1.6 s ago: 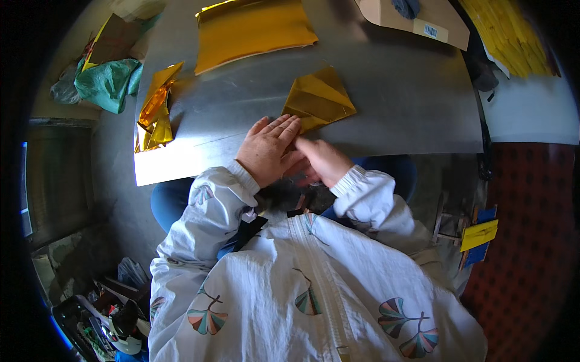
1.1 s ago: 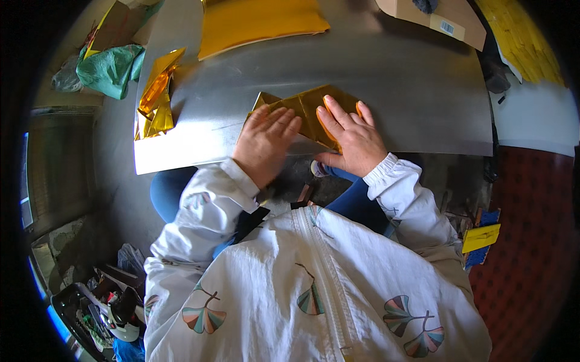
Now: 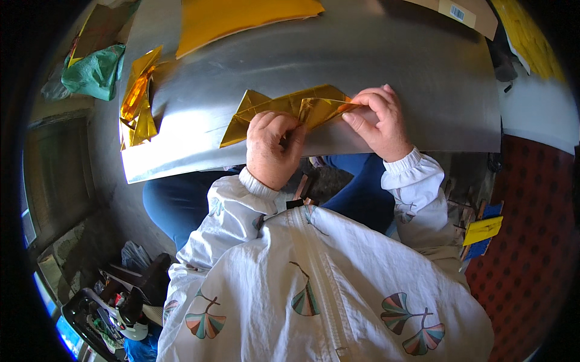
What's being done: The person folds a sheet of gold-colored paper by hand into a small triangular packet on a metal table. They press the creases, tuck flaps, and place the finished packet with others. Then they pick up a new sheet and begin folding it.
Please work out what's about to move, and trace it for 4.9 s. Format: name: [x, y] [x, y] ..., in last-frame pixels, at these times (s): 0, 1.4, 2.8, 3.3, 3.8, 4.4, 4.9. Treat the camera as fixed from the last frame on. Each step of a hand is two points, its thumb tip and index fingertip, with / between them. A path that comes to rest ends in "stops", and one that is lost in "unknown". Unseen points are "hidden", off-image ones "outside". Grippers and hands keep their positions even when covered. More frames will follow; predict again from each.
left hand: [301, 130]/[295, 128] [298, 107]/[288, 113] [303, 106]/[290, 112] [244, 114]/[262, 98] [273, 149]/[288, 128] [298, 170]/[288, 125] [297, 169]/[287, 124]
right hand: [344, 115]/[352, 105] [355, 109]/[364, 110] [329, 124]/[312, 102] [325, 121]/[299, 113] [327, 124]/[294, 118] [324, 124]/[292, 112] [328, 128]/[296, 108]

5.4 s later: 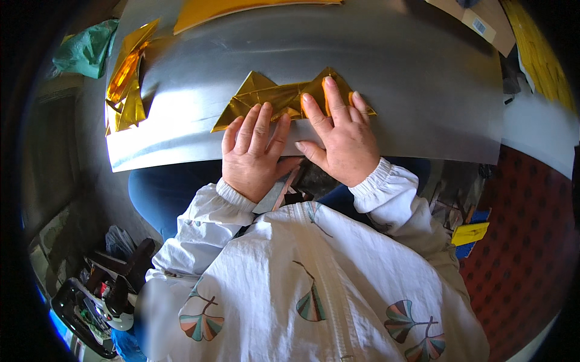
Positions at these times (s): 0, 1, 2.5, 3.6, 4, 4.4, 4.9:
partly folded gold foil paper: [291, 100] [290, 95] [280, 107] [277, 97] stops
left hand: [295, 159]/[287, 116] [279, 156]/[273, 112] [257, 149]/[268, 134] [254, 147]/[247, 136] [262, 139]/[252, 131] [264, 129]/[255, 125] [263, 131]/[255, 132]
right hand: [302, 143]/[306, 96] [292, 152]/[302, 97] [288, 152]/[277, 130] [287, 141]/[291, 139] [287, 138]/[291, 137] [288, 136]/[290, 119] [291, 126]/[290, 105]

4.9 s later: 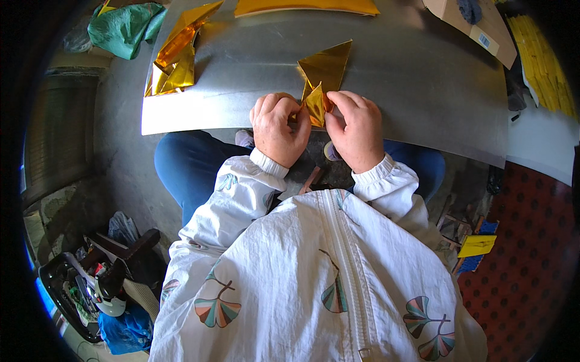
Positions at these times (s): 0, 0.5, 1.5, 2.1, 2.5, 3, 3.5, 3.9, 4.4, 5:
partly folded gold foil paper: [322, 83] [320, 78] [320, 78] [320, 82] [320, 81] [313, 83] [313, 78] [307, 83] [313, 85] [299, 82]
left hand: [303, 114]/[297, 113] [304, 117]/[299, 115] [309, 107]/[304, 104] [298, 123]/[287, 109] [298, 120]/[289, 115] [293, 124]/[287, 119] [324, 157]/[319, 117] [313, 156]/[303, 119] [301, 143]/[293, 137] [302, 134]/[297, 127]
right hand: [329, 111]/[330, 93] [323, 107]/[328, 97] [332, 115]/[329, 96] [324, 129]/[322, 108] [323, 129]/[323, 108] [322, 129]/[325, 107] [325, 132]/[325, 106] [324, 135]/[325, 108] [329, 137]/[326, 110] [326, 133]/[312, 112]

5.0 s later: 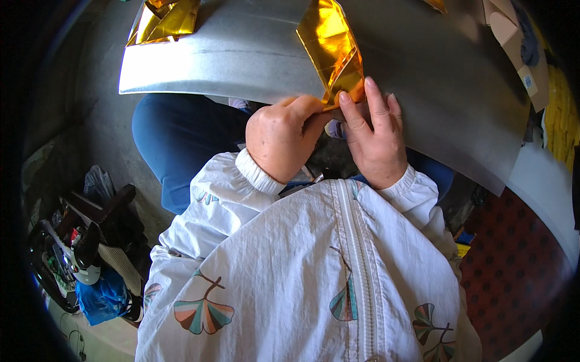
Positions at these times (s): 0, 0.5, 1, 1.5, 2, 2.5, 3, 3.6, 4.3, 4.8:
partly folded gold foil paper: [333, 54] [327, 61] [334, 61] [339, 65] [340, 65] [342, 64] [341, 65] [335, 60] [338, 56] [335, 53]
left hand: [322, 118]/[318, 108] [319, 134]/[315, 128] [321, 121]/[330, 128] [321, 114]/[329, 124] [318, 107]/[328, 119] [315, 108]/[324, 115] [306, 114]/[325, 115] [306, 110]/[323, 112] [310, 134]/[331, 109] [312, 114]/[329, 96]
right hand: [348, 122]/[341, 95] [343, 123]/[338, 97] [341, 126]/[340, 101] [342, 124]/[341, 102] [343, 122]/[341, 102] [341, 120]/[339, 102] [341, 117]/[340, 101] [331, 119]/[334, 99] stops

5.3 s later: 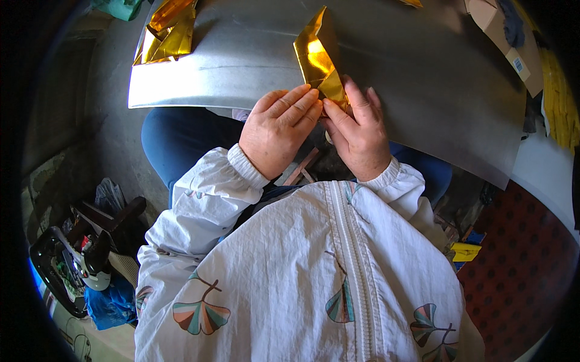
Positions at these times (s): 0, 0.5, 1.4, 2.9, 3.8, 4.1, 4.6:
partly folded gold foil paper: [320, 60] [319, 65] [325, 50] [332, 59] [337, 56] [338, 57] [341, 52]
left hand: [306, 121]/[316, 102] [306, 130]/[313, 107] [294, 152]/[308, 137] [298, 108]/[299, 101] [300, 112]/[296, 101] [296, 110]/[293, 101] [292, 110]/[290, 102]
right hand: [325, 121]/[326, 101] [327, 124]/[329, 99] [320, 113]/[331, 77] [345, 104]/[336, 94] [335, 110]/[337, 97] [337, 111]/[343, 98] [338, 99]/[353, 96]

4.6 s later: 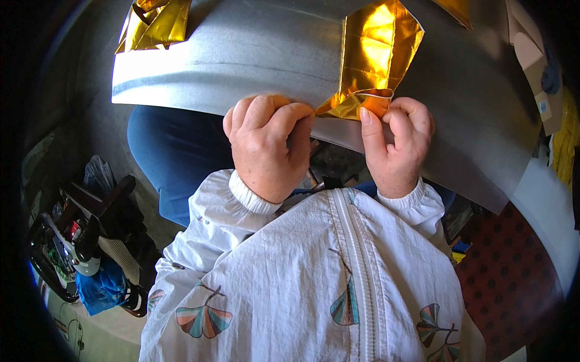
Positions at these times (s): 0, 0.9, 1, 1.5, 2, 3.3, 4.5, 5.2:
partly folded gold foil paper: [374, 62] [367, 58] [366, 59] [360, 63] [362, 69] [359, 62] [362, 60] [370, 50]
left hand: [305, 120]/[305, 112] [351, 168]/[352, 117] [352, 169]/[352, 119] [316, 171]/[326, 141] [308, 122]/[304, 110] [311, 119]/[302, 114] [303, 114]/[298, 104] [350, 146]/[367, 106]
right hand: [361, 115]/[378, 115] [361, 110]/[376, 114] [361, 111]/[374, 114] [360, 116]/[373, 115] [365, 125]/[363, 116] [357, 113]/[372, 115] [361, 107]/[366, 95] [365, 107]/[373, 89]

